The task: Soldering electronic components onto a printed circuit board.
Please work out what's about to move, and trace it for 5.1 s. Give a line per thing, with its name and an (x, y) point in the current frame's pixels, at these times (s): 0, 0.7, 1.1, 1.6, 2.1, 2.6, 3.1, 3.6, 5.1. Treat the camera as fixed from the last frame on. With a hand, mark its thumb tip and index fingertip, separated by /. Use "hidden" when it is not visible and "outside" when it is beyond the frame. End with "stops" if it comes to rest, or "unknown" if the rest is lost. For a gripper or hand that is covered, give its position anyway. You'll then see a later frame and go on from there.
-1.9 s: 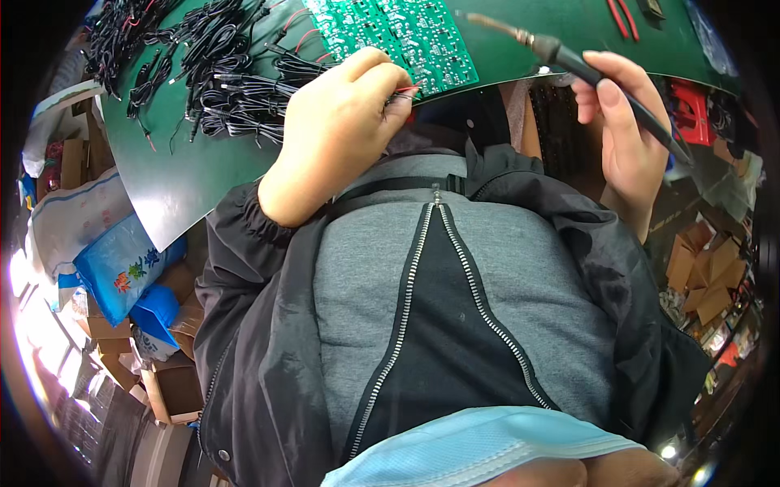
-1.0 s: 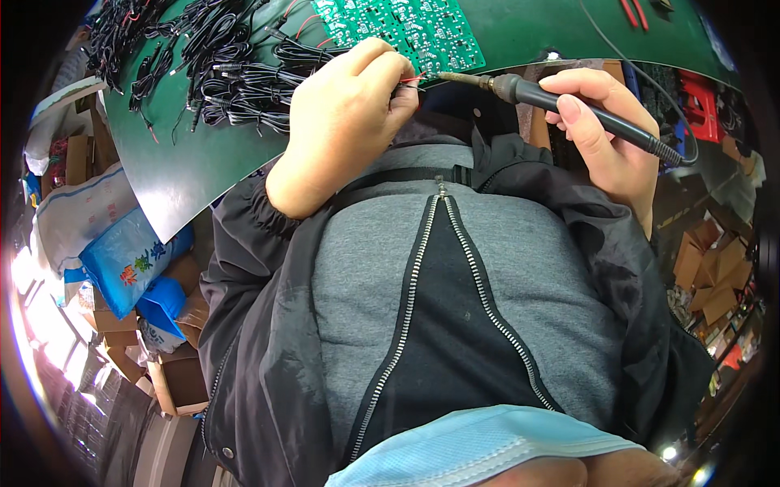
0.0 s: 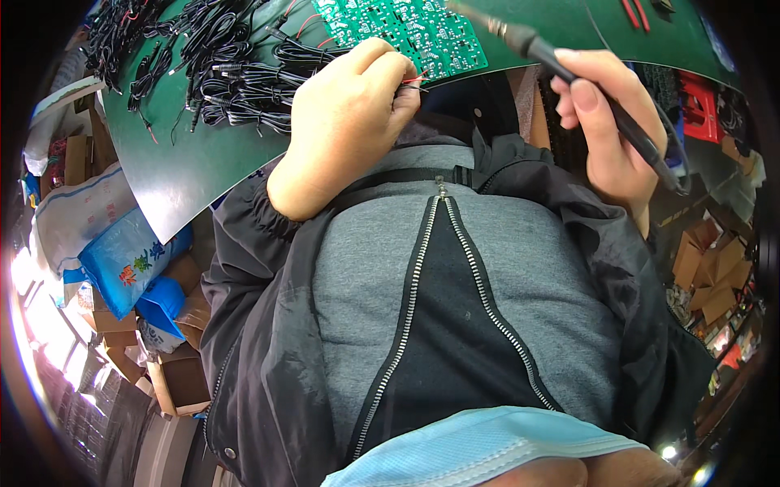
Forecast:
soldering iron: (573, 75) (526, 55) (565, 94) (555, 102) (573, 78) (584, 52) (586, 47) (577, 45) (548, 77)
bundled black cable with red lead: (262, 114) (258, 116) (262, 115) (261, 116) (262, 116) (288, 108) (288, 108) (288, 108) hidden
bundled black cable with red lead: (299, 56) (299, 56) (299, 56) (299, 56) (299, 56) (299, 56) (299, 56) (345, 46) (250, 114)
left hand: (414, 84)/(407, 75) (413, 73)/(417, 54) (411, 75)/(406, 63) (410, 76)/(403, 64) (409, 74)/(404, 61) (301, 3)/outside outside (389, 54)/(370, 41) (400, 58)/(397, 47)
right hand: (563, 84)/(553, 61) (494, 59)/(479, 19) (566, 94)/(556, 71) (552, 97)/(541, 79) (584, 84)/(572, 60) (594, 56)/(582, 34) (593, 52)/(582, 29) (580, 45)/(567, 25) (549, 76)/(537, 56)

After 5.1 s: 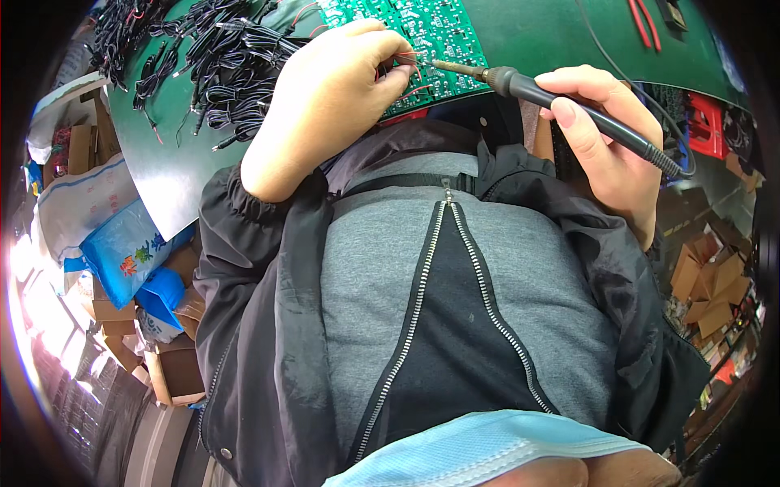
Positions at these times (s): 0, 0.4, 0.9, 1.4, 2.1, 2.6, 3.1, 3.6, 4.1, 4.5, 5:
soldering iron: (555, 102) (551, 99) (580, 90) (579, 80) (549, 102) (555, 106) (549, 107) (552, 104) (549, 108) (555, 111) (574, 92)
bundled black cable with red lead: (253, 124) (252, 126) (253, 124) (249, 127) (254, 129) (259, 126) (259, 126) (260, 126) (260, 127) (259, 127) (343, 84)
right hand: (556, 101)/(545, 80) (552, 101)/(543, 81) (588, 95)/(573, 68) (591, 83)/(577, 55) (540, 99)/(533, 78) (543, 100)/(529, 79) (538, 98)/(524, 74) (544, 102)/(528, 77) (537, 101)/(525, 77) (544, 103)/(533, 80) (565, 97)/(555, 71)

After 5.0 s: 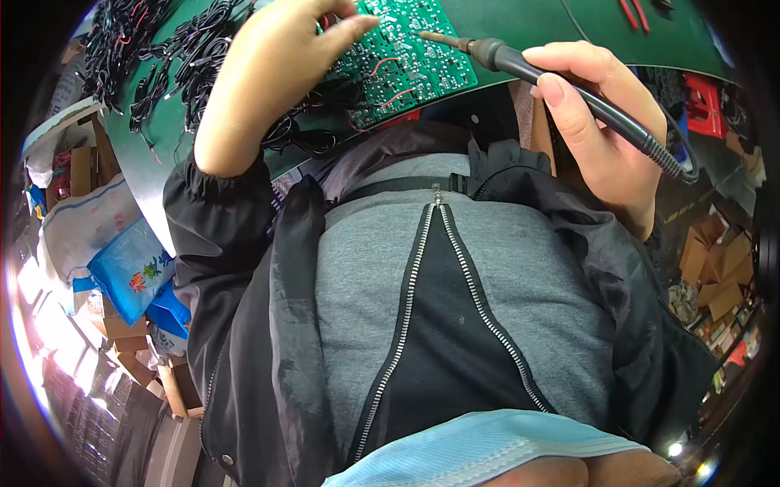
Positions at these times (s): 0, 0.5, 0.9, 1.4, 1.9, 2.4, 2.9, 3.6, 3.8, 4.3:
soldering iron: (555, 83) outside outside hidden outside outside (550, 121) (561, 115) (566, 112) (575, 69)
bundled black cable with red lead: (324, 97) (215, 123) (231, 129) (251, 133) (254, 133) (251, 135) hidden hidden hidden hidden
bundled black cable with red lead: hidden hidden (251, 90) (251, 90) (251, 90) (251, 90) (251, 90) (251, 90) (251, 90) (235, 109)
left hand: (356, 16)/(344, 23) (363, 19)/(355, 20) (398, 46)/(374, 54) (428, 81)/(409, 76) (428, 80)/(411, 75) (416, 76)/(405, 71) (409, 73)/(398, 62) (409, 71)/(395, 60) (411, 73)/(394, 60) (376, 44)/(373, 39)
right hand: (546, 89)/(533, 63) outside outside outside outside outside (559, 122)/(550, 104) (570, 123)/(556, 98) (575, 119)/(564, 97) (590, 77)/(577, 50)

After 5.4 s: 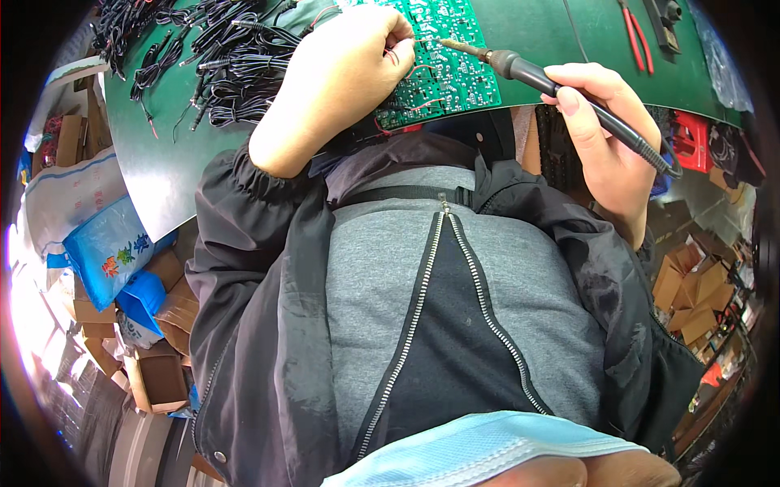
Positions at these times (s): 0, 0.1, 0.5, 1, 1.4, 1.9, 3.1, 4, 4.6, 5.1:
soldering iron: (558, 91) (553, 85) (543, 80) (564, 86) (564, 96) (550, 95) (579, 78) (579, 59) (575, 58) (556, 53)
left hand: (410, 45)/(399, 38) (409, 44)/(397, 38) (406, 44)/(393, 40) (407, 46)/(395, 40) (414, 49)/(407, 43) (417, 50)/(405, 47) (369, 27)/(369, 26) (381, 18)/(391, 16) (411, 10)/(405, 1) (408, 14)/(396, 13)
right hand: (562, 89)/(553, 70) (555, 85)/(545, 68) (546, 80)/(536, 62) (567, 88)/(558, 67) (571, 94)/(563, 74) (551, 97)/(542, 76) (586, 82)/(578, 62) (592, 64)/(581, 43) (582, 61)/(572, 40) (557, 52)/(545, 33)

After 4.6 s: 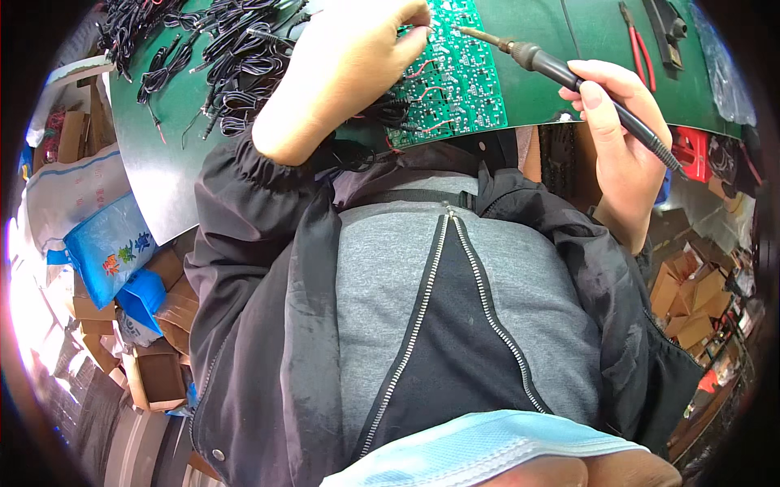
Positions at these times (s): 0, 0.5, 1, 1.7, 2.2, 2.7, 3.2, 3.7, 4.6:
soldering iron: (578, 84) (560, 79) (553, 87) (547, 84) (586, 77) (570, 76) (559, 83) (556, 77) (583, 63)
left hand: (422, 30)/(416, 20) (418, 33)/(406, 31) (421, 39)/(412, 31) (423, 43)/(411, 37) (421, 43)/(414, 35) (419, 37)/(411, 34) (417, 43)/(408, 39) stops
right hand: (585, 86)/(576, 65) (561, 78)/(550, 58) (544, 83)/(533, 63) (539, 80)/(530, 61) (585, 75)/(576, 54) (574, 78)/(565, 56) (559, 84)/(549, 65) (562, 75)/(548, 58) (590, 63)/(578, 41)

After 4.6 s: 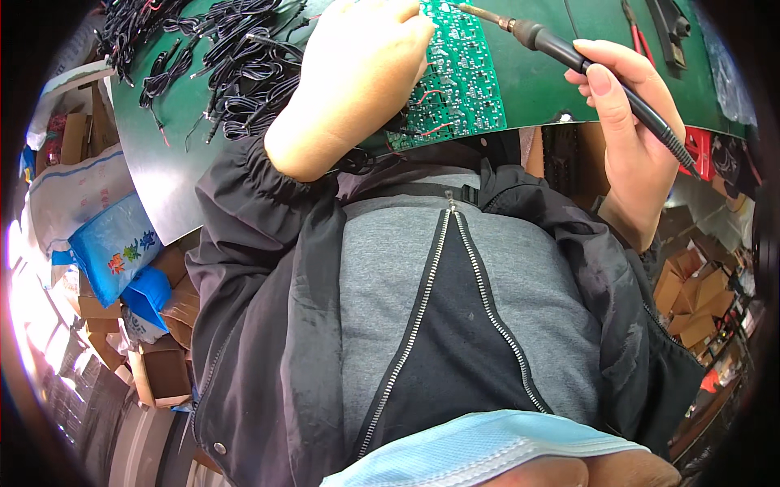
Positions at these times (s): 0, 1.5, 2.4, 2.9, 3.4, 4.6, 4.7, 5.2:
soldering iron: (585, 67) (575, 77) (565, 37) (566, 37) (585, 53) (598, 44) (592, 46) (584, 41)
loosely bundled black cable: (167, 71) (167, 71) (151, 86) (163, 81) (156, 68) (108, 80) (105, 81) (157, 77)
left hand: (423, 49)/(412, 42) (424, 42)/(419, 37) (152, 67)/(144, 75) (189, 118)/(179, 138) (136, 100)/(137, 97) (130, 19)/(131, 13) (179, 19)/(182, 3) (171, 58)/(159, 60)
right hand: (592, 68)/(581, 44) (577, 78)/(565, 57) (583, 45)/(570, 25) (595, 44)/(580, 22) (612, 60)/(598, 41) (623, 52)/(605, 30) (618, 52)/(600, 30) (613, 47)/(593, 26)

